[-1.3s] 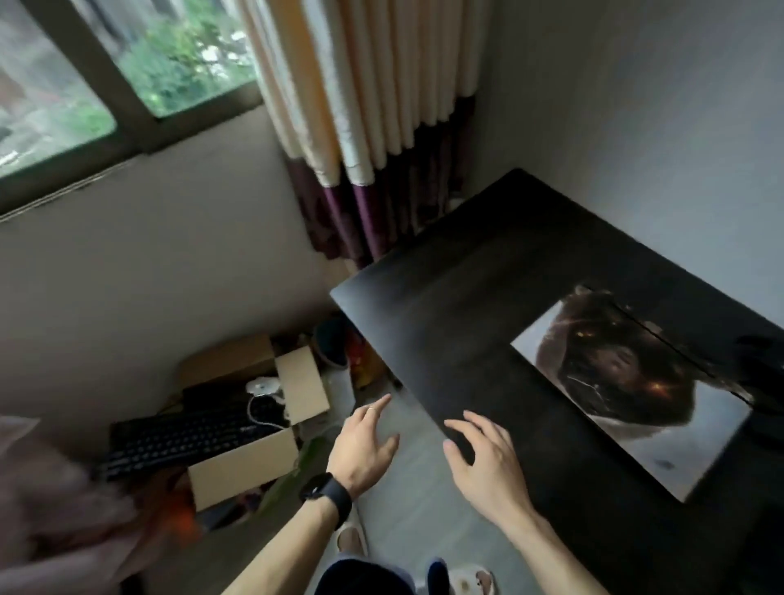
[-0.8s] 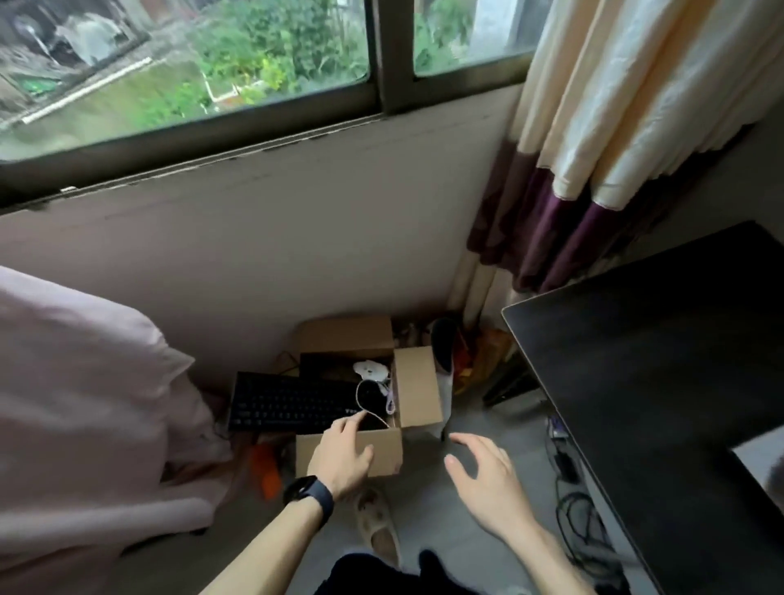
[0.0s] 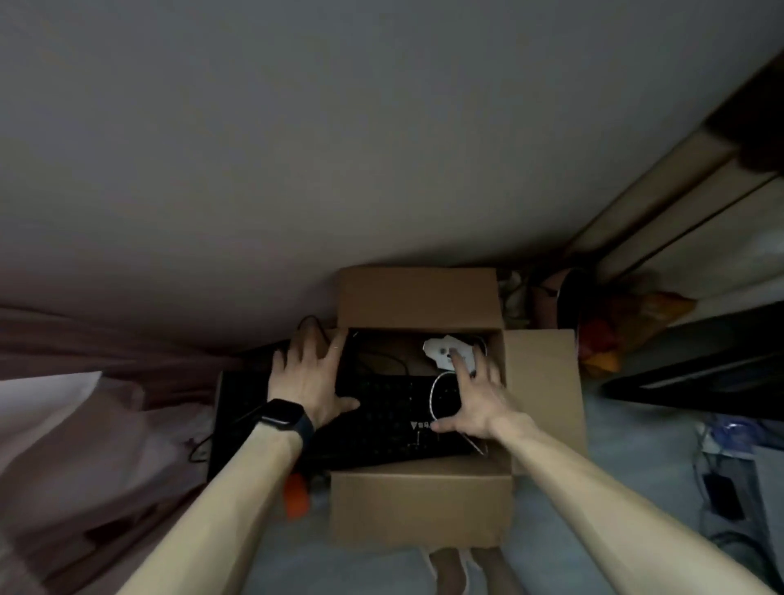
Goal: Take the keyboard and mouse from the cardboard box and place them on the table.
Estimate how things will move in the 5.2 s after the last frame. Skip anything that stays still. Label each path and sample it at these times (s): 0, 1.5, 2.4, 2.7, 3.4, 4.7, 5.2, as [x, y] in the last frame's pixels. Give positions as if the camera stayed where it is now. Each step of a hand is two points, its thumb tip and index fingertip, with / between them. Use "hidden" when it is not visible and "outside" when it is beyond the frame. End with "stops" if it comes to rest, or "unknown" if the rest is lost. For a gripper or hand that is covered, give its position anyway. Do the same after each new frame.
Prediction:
black wired keyboard: [345, 426] [346, 445] [604, 371] hidden hidden outside outside
white wired mouse: [450, 353] [490, 420] hidden hidden hidden hidden hidden
left hand: [359, 399]/[341, 322] [363, 440]/[333, 391] outside/[594, 313] unknown
right hand: [430, 424]/[455, 346] [496, 434]/[503, 407] unknown

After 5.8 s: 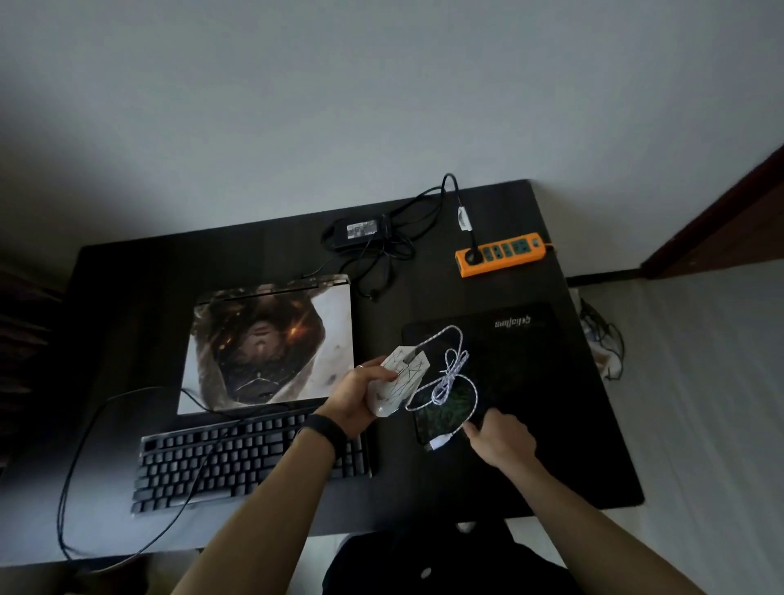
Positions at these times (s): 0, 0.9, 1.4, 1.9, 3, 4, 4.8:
white wired mouse: [397, 380] [416, 379] [444, 389] [489, 393] [478, 382] stops
left hand: [399, 377]/[412, 359] [421, 379]/[427, 361] [448, 390]/[453, 377] [505, 391]/[477, 373] [350, 370]/[327, 339] [359, 352]/[330, 314] [358, 338]/[327, 323]
right hand: [465, 419]/[487, 428] [466, 402]/[489, 408] [602, 301]/[597, 306] [567, 282]/[563, 266] [394, 346]/[403, 345] [369, 318]/[366, 322] [380, 315]/[378, 315]

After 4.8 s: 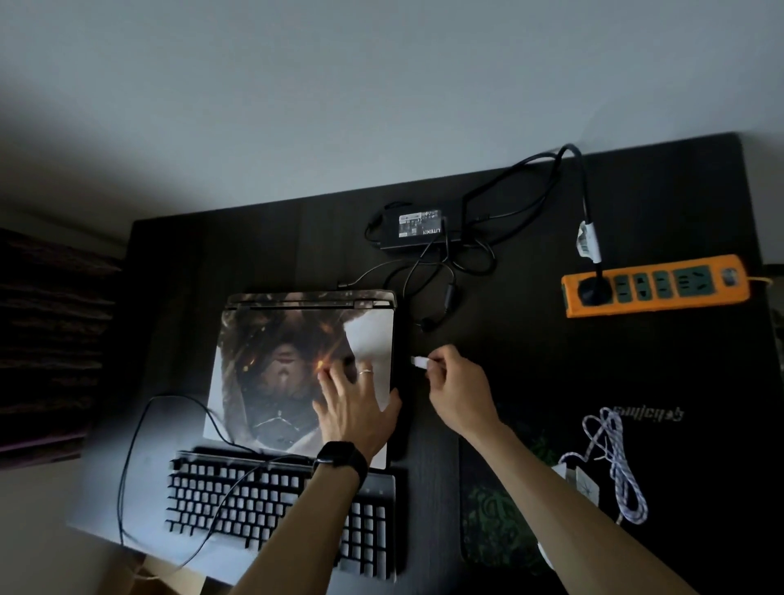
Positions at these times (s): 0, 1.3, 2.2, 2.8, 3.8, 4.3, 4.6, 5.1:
white wired mouse: [571, 505] [571, 505] [571, 505] [571, 505] [559, 529] [571, 522] [578, 518] [596, 512]
left hand: [398, 391]/[362, 360] [394, 383]/[366, 352] [392, 392]/[367, 346] [391, 399]/[371, 346] [391, 413]/[388, 368] [527, 447]/[515, 437] [443, 326]/[443, 329] [504, 422]/[554, 383]
right hand: [432, 362]/[430, 358] [413, 374]/[410, 377] [411, 370]/[410, 368] [406, 380]/[406, 365] [524, 461]/[533, 444] [545, 535]/[618, 494] [558, 539]/[629, 478] [563, 529]/[637, 490]

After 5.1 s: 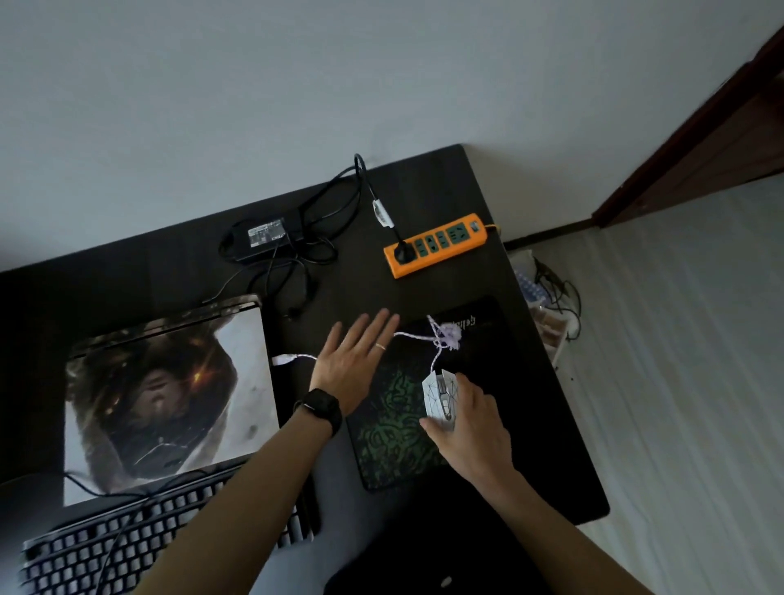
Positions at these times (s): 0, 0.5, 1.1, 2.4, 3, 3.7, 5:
black wired keyboard: [165, 540] [165, 540] [165, 540] [154, 548] [160, 542] [194, 536] [168, 574]
left hand: [363, 358]/[389, 317] [352, 336]/[351, 289] [351, 307]/[340, 296] outside outside [28, 542]/[46, 535] outside
right hand: [422, 420]/[460, 375] [435, 412]/[464, 369] [419, 420]/[447, 379] [143, 578]/[161, 533] [121, 594]/[159, 485] outside/[183, 503] outside/[143, 539]

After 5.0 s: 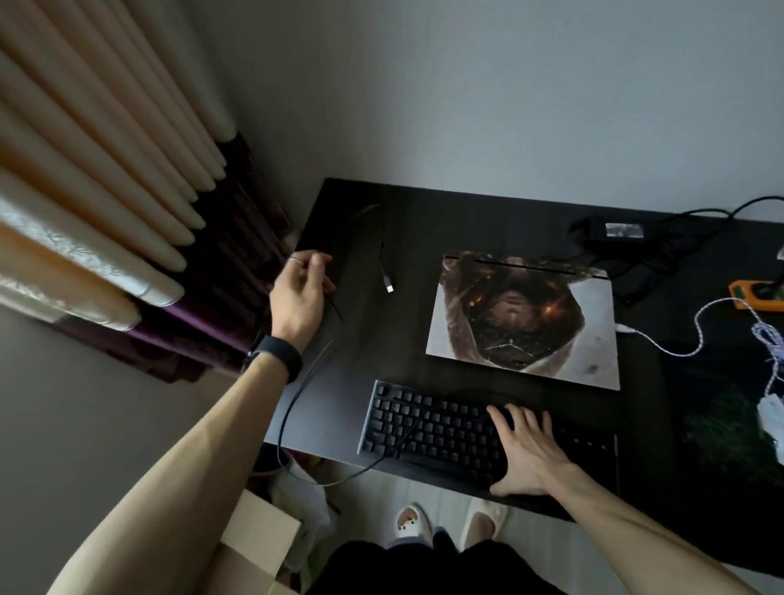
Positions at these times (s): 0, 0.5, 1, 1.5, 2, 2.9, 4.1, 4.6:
black wired keyboard: [485, 442] [485, 423] stops
left hand: [317, 255]/[328, 260] [378, 354]/[385, 352] [344, 367]/[351, 365] [407, 258]/[417, 272] [389, 218]/[398, 223] [402, 305]/[406, 298] [420, 303]/[427, 296] [425, 303]/[430, 294]
right hand: [491, 490]/[491, 402] [461, 327]/[455, 350] [454, 277]/[441, 281] [434, 299]/[425, 305] [431, 305]/[424, 311] [427, 310]/[451, 270] [427, 318]/[449, 275] [428, 319]/[449, 274]

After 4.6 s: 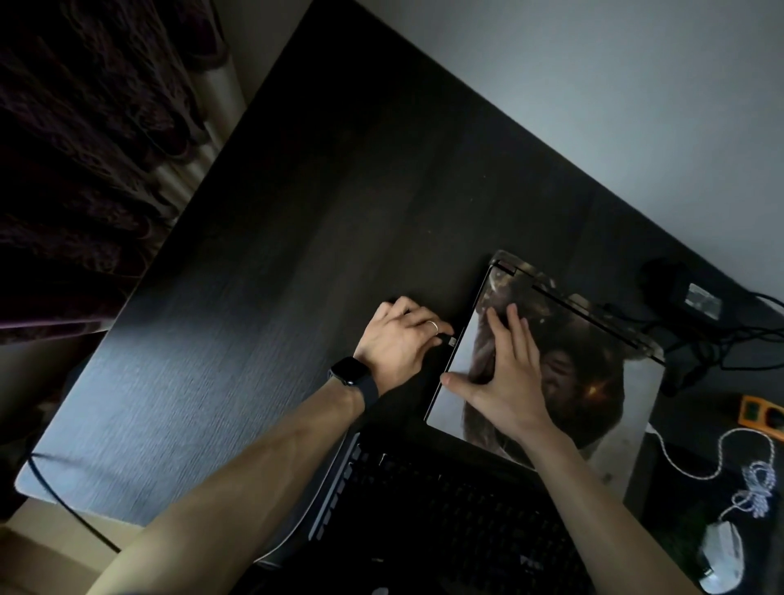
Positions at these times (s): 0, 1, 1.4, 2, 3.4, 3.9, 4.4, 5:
left hand: [437, 338]/[449, 325] [437, 334]/[439, 323] [440, 339]/[441, 329] [430, 343]/[445, 328] [283, 432]/[290, 386] [218, 215]/[195, 226] [318, 286]/[270, 248] [320, 189]/[320, 184]
right hand: [440, 377]/[491, 307] [443, 373]/[494, 305] [442, 374]/[493, 305] [442, 374]/[492, 306] [333, 436]/[340, 343] [640, 238]/[589, 247] [527, 283]/[541, 269] [446, 383]/[453, 370]

